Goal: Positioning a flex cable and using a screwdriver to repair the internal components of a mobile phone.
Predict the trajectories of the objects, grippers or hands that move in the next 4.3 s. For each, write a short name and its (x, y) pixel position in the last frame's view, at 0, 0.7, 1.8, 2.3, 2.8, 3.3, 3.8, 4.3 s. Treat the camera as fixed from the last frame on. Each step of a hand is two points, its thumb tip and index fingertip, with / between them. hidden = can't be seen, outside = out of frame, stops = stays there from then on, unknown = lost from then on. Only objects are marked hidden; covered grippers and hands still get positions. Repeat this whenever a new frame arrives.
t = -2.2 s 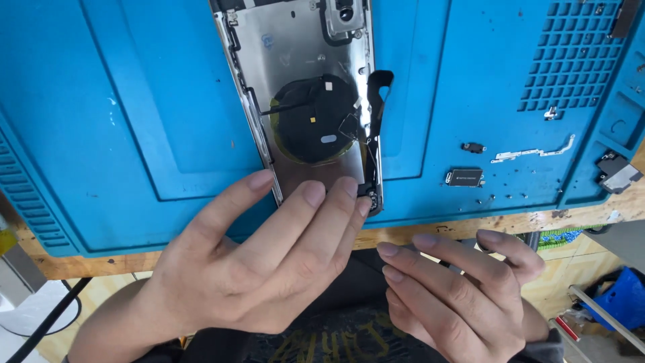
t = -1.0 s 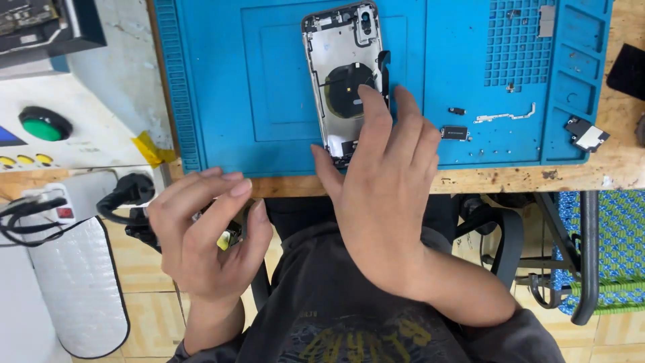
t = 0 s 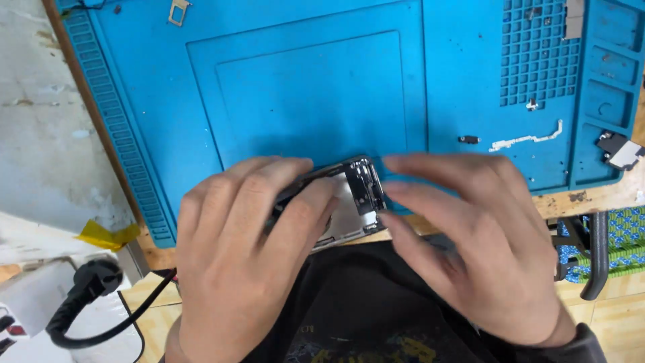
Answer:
open phone housing with black charging coil: (302, 214) (299, 220) (289, 221) (290, 221) (295, 217) (296, 223) (303, 214) (285, 213)
left hand: (329, 193)/(329, 184) (329, 183)/(336, 177) (329, 181)/(331, 177) (328, 191)/(333, 181) (335, 209)/(337, 186) (337, 224)/(354, 190) (355, 262)/(355, 201) (346, 254)/(333, 199)
right hand: (377, 229)/(382, 190) (361, 205)/(352, 180) (352, 207)/(348, 182) (348, 215)/(348, 182) (345, 211)/(342, 178) (505, 338)/(514, 302) unknown

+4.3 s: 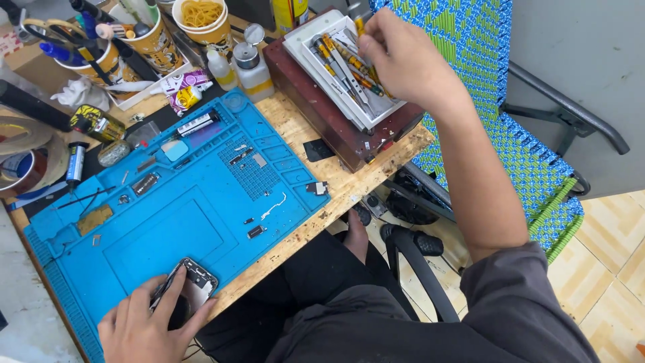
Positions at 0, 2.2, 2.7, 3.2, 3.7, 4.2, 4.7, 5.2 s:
silver screwdriver with yellow band: (364, 45) hidden (348, 257) (357, 177) (338, 173) (373, 229) (353, 241) (380, 241)
left hand: (212, 302)/(180, 270) (215, 308)/(175, 269) (329, 279)/(324, 260) (325, 255)/(320, 235) (319, 252)/(317, 238) (287, 262)/(267, 244) (265, 292)/(247, 276) (256, 291)/(243, 280)
right hand: (363, 40)/(369, 47) (442, 106)/(431, 72) (348, 269)/(333, 265) (349, 181)/(377, 164) (333, 178)/(352, 160) (404, 221)/(406, 192) (388, 226)/(377, 202) (413, 235)/(409, 206)

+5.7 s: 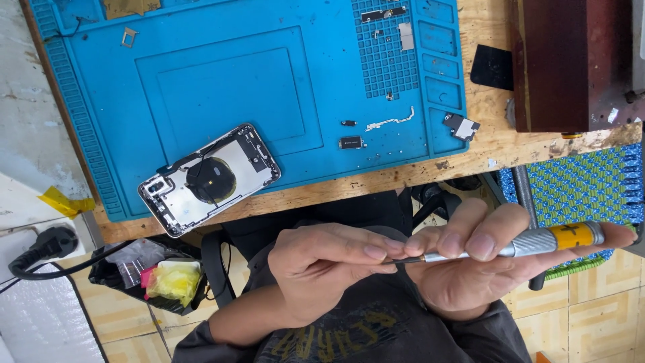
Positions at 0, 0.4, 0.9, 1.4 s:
right hand: (592, 267)/(602, 229) (584, 268)/(607, 230) (597, 260)/(481, 239) (519, 247)/(610, 225)

